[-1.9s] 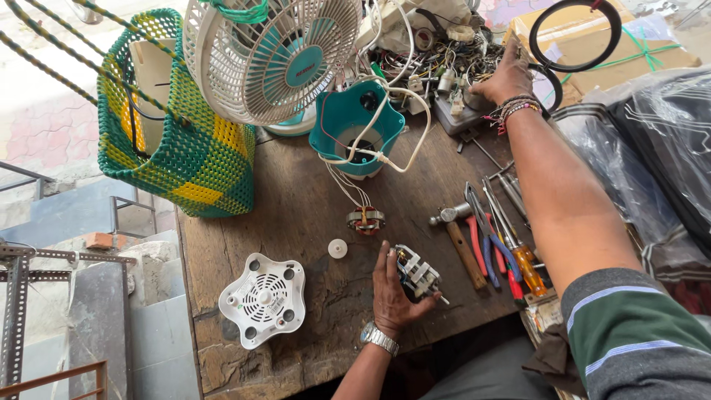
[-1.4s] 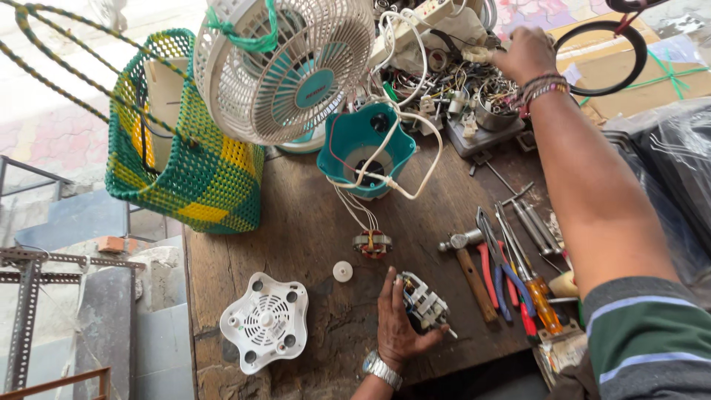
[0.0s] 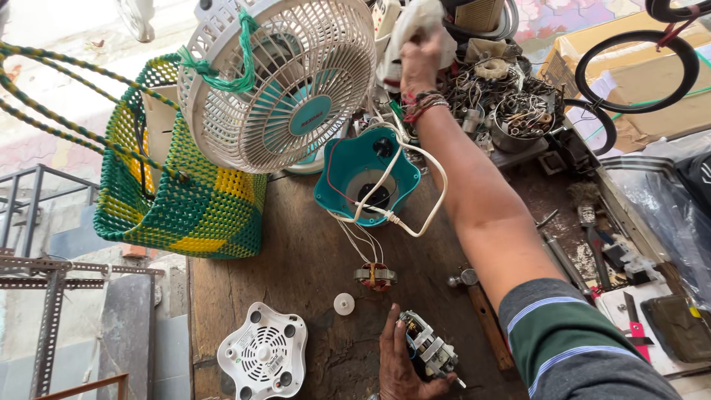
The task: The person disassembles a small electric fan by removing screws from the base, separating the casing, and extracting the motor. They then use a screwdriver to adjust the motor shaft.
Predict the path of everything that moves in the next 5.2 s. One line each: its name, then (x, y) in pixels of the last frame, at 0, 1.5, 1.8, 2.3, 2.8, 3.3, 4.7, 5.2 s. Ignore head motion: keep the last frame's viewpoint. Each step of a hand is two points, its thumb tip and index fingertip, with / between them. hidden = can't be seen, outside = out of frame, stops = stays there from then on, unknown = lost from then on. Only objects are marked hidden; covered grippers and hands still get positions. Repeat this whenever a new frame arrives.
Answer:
steel T-handle socket wrench: hidden (494, 20) (503, 111) (502, 372) outside (463, 385) (455, 371) (458, 364)
crumpled white plastic bag: (413, 33) (419, 83) (419, 83) hidden hidden hidden hidden hidden
right hand: (406, 48)/(421, 24) (503, 30)/(505, 27) (507, 126)/(506, 122) outside/(491, 349) outside (482, 397)/(474, 383) (470, 376)/(454, 369) (481, 388)/(511, 357)

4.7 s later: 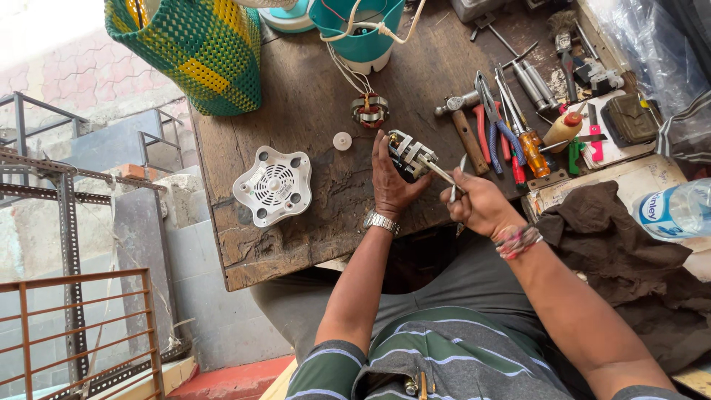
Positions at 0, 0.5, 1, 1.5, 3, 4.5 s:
right hand: (456, 173)/(442, 175) (466, 180)/(491, 158) (457, 185)/(454, 174) (477, 177)/(457, 188) (460, 177)/(461, 158) (466, 192)/(453, 179)

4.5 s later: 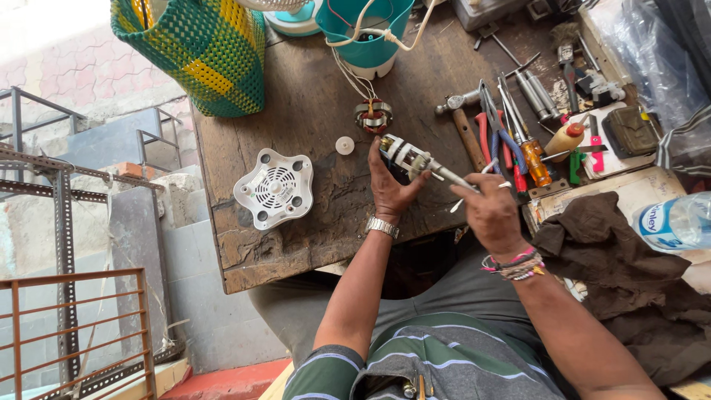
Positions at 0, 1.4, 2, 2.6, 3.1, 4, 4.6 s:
small metal electric motor with shaft: (404, 157) (382, 155) stops
steel T-handle socket wrench: (454, 179) (427, 176) (433, 176) (435, 175) (430, 173) (431, 172) (428, 177)
left hand: (428, 174)/(377, 139) (399, 166)/(357, 143) (406, 167)/(360, 142) (407, 166)/(360, 141) (401, 164)/(357, 142) stops
right hand: (467, 198)/(454, 185) (441, 197)/(429, 174) (444, 191)/(479, 159) (450, 185)/(466, 164) (448, 185)/(452, 179) (444, 184)/(449, 175) (444, 182)/(447, 175)

